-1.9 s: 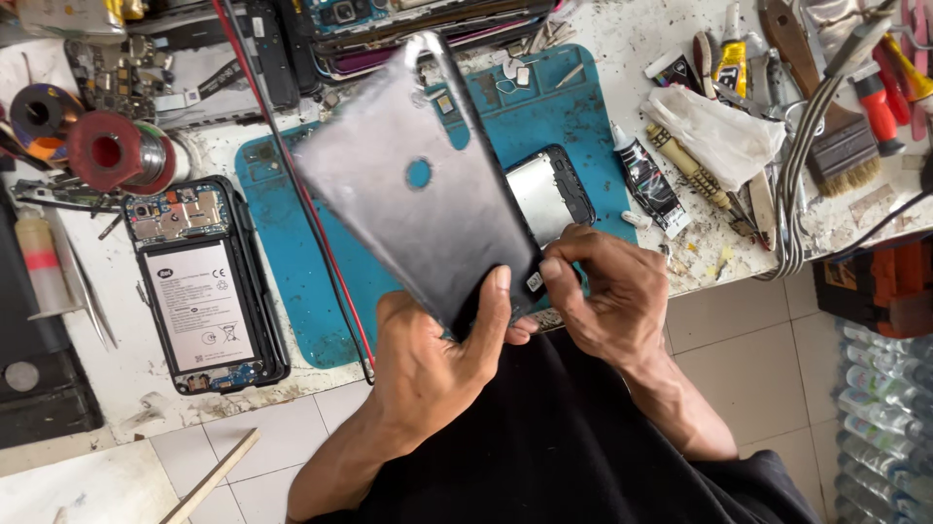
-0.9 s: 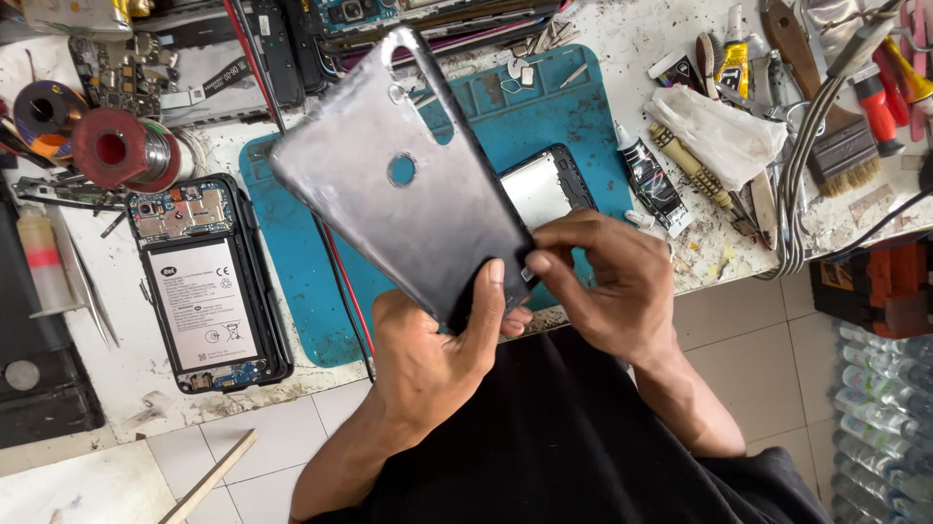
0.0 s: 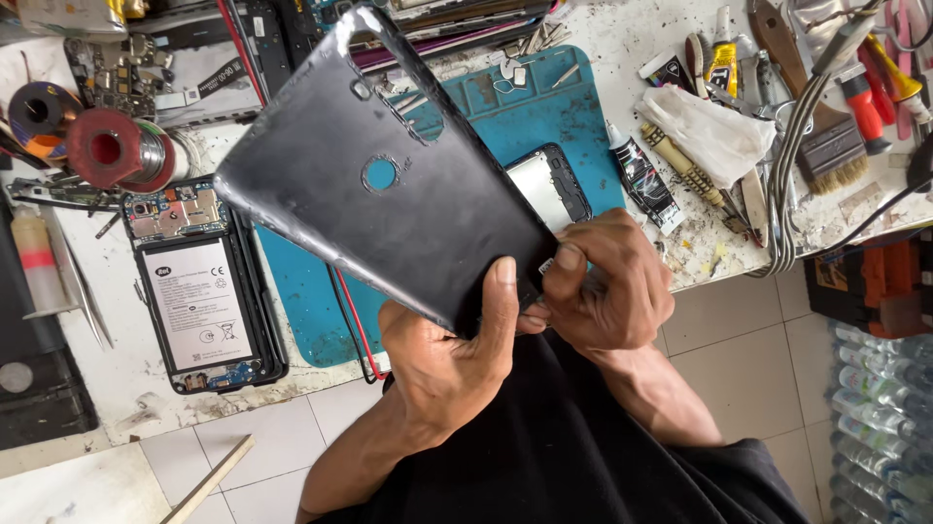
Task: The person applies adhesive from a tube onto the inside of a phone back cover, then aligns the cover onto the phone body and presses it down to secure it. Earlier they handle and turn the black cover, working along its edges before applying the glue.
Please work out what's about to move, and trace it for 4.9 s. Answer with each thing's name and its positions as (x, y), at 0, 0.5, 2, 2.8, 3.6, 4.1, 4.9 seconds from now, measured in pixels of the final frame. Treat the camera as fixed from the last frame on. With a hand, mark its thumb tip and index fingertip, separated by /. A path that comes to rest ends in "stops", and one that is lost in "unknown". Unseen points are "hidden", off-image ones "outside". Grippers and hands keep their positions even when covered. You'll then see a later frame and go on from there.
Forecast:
blue phone back cover with black inside: (401, 196) (421, 205) (505, 261) (526, 277) (480, 298) (497, 304) (480, 310)
left hand: (515, 265)/(518, 284) (515, 274)/(530, 281) (561, 332)/(552, 322) (581, 349)/(568, 316) (519, 301)/(503, 293) (528, 311)/(515, 301) (510, 314)/(496, 308)
right hand: (570, 236)/(575, 236) (638, 252)/(627, 239) (629, 292)/(628, 272) (620, 280)/(622, 259) (558, 275)/(570, 275) (550, 260)/(569, 273) (562, 296)/(564, 268)

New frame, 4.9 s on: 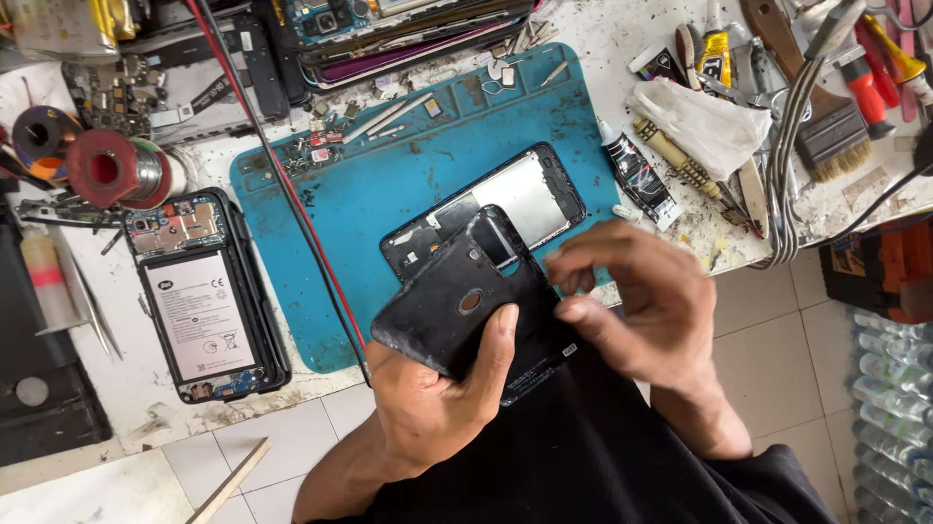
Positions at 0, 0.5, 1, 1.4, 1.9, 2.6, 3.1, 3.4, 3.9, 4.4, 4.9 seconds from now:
blue phone back cover with black inside: (481, 309) (504, 296) (482, 320) (520, 319) (547, 331) (518, 326) (478, 309) (461, 297) (332, 317) (365, 434) (493, 415)
left hand: (512, 312)/(497, 307) (524, 317)/(502, 333) (510, 327)/(499, 344) (537, 336)/(521, 340) (554, 356)/(541, 331) (533, 352)/(514, 313) (501, 322)/(489, 339) (484, 306)/(468, 301) (376, 297)/(389, 294) (407, 384)/(344, 377) (177, 346)/(222, 322)
right hand: (565, 291)/(567, 263) (566, 257)/(573, 262) (771, 141)/(765, 143) (805, 149)/(807, 121) (549, 275)/(570, 263) (543, 283)/(554, 271) (705, 196)/(677, 203) (535, 289)/(540, 278) (558, 312)/(564, 318) (539, 376)/(522, 339) (556, 337)/(533, 292)

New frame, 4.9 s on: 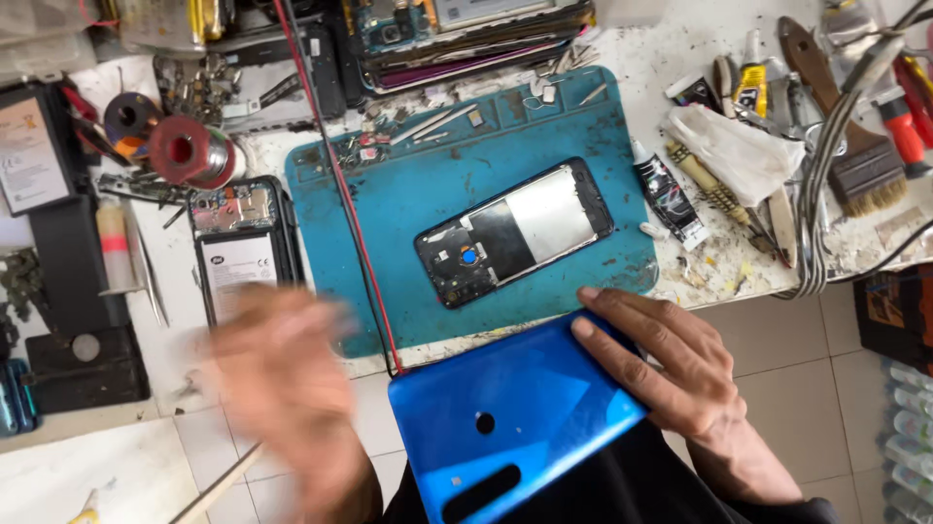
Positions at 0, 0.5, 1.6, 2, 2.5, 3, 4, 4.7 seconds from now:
blue phone back cover with black inside: (518, 415) (488, 413) (672, 377) (744, 214) (709, 199) (681, 226) hidden (463, 384)
open phone body with silver plate and blue sensor: (513, 231) (513, 231) (513, 231) (513, 231) (515, 239) (483, 248) stops
left hand: (237, 315)/(271, 301) (552, 470)/(492, 307) (669, 480)/(659, 302) (391, 431)/(380, 269) (382, 404)/(395, 249) (326, 401)/(365, 246) (430, 346)/(378, 269) (448, 416)/(399, 314)
right hand: (585, 347)/(567, 299) (715, 292)/(728, 270) (683, 416)/(725, 292) (694, 328)/(698, 211) (673, 300)/(674, 191) (641, 342)/(647, 220) unknown

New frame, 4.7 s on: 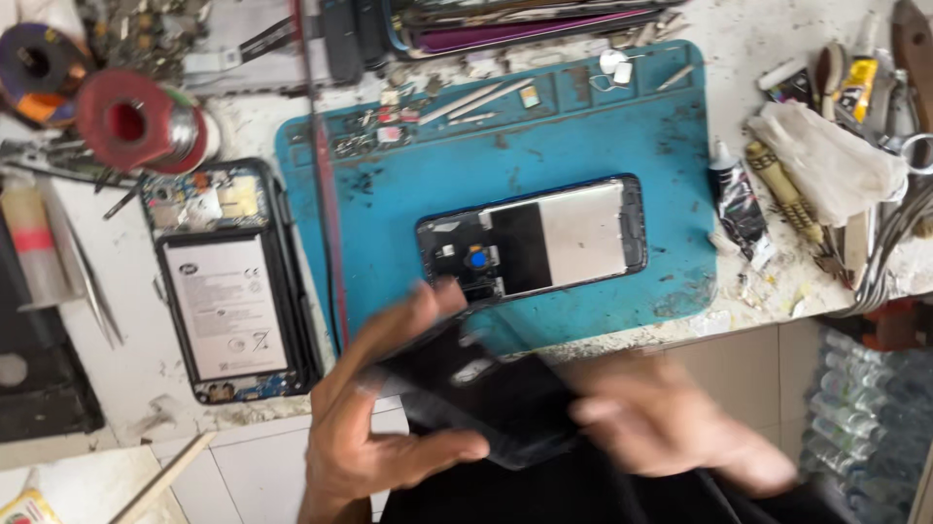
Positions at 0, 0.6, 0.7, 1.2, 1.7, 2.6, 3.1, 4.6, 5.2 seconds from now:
blue phone back cover with black inside: (481, 390) (483, 391) (484, 385) (510, 346) (552, 344) (571, 349) (576, 353) (580, 369) (578, 369)
black glue tube: (741, 208) (741, 208) (741, 208) (741, 208) (732, 260) (717, 352) (703, 353) (694, 363) (693, 363)
left hand: (474, 437)/(411, 314) (462, 403)/(459, 384) (463, 388)/(465, 377) (492, 352)/(516, 311) (539, 361)/(553, 323) (567, 381)/(568, 382) (577, 394)/(585, 380) (587, 421)/(585, 410) (583, 419)/(581, 416)
right hand: (575, 406)/(566, 382) (560, 386)/(558, 407) (550, 392)/(568, 407) (698, 204)/(739, 181) unknown

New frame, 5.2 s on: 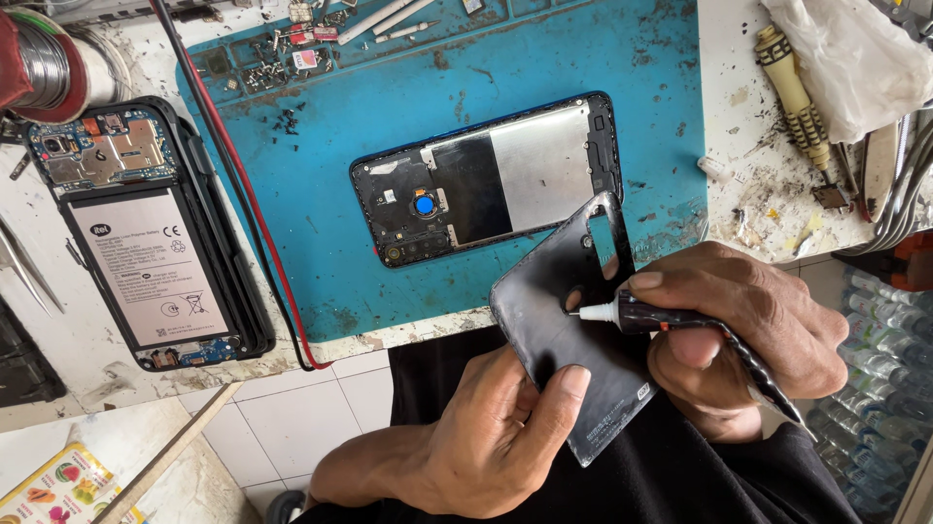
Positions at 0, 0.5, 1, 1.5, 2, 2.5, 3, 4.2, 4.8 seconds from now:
blue phone back cover with black inside: (573, 327) (571, 327) (575, 325) (575, 326) (574, 324) (574, 324) (570, 324) (568, 327) (436, 336)
black glue tube: (707, 323) (706, 319) (720, 303) (703, 316) (709, 305) (709, 298) (709, 297) (702, 322) (693, 214)
left hand: (578, 383)/(577, 380) (577, 383)/(573, 375) (576, 384)/(572, 381) (578, 385)/(575, 380) (576, 383)/(570, 380) (575, 385)/(568, 378) (573, 383)/(568, 377) (568, 385)/(566, 380) (477, 360)/(468, 318)
right hand: (664, 331)/(657, 272) (662, 315)/(655, 268) (669, 265)/(675, 251) (654, 310)/(656, 267) (663, 295)/(666, 261) (678, 289)/(671, 248) (687, 287)/(669, 251) (662, 320)/(654, 270) (663, 254)/(609, 237)

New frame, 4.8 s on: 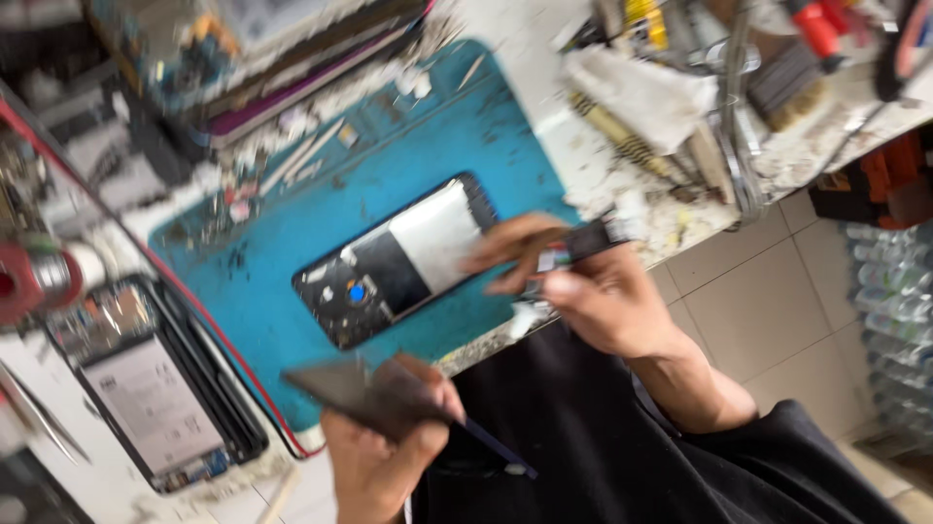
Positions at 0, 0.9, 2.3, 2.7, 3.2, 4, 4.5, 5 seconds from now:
blue phone back cover with black inside: (401, 408) (386, 372) (454, 362) (427, 356) (425, 341) (492, 323) (488, 448) (509, 379)
black glue tube: (576, 247) (408, 326) (460, 319) (444, 317) (450, 301) (575, 136) (538, 145) (538, 145)
small white glue cap: (567, 206) (578, 202) (552, 314) (543, 320) (505, 290) (559, 218) (598, 167) (598, 167)
left hand: (442, 420)/(427, 383) (414, 366)/(387, 330) (459, 353)/(464, 327) (453, 352)/(441, 324) (467, 333)/(453, 313) (530, 329)/(522, 286) (500, 462)/(505, 443) (420, 376)/(401, 321)
right hand: (557, 289)/(521, 283) (563, 222)/(562, 204) (570, 322)/(544, 295) (543, 317)/(545, 297) (513, 298)/(520, 271) (661, 152)/(651, 173) (595, 384)/(568, 330) (571, 390)/(531, 323)

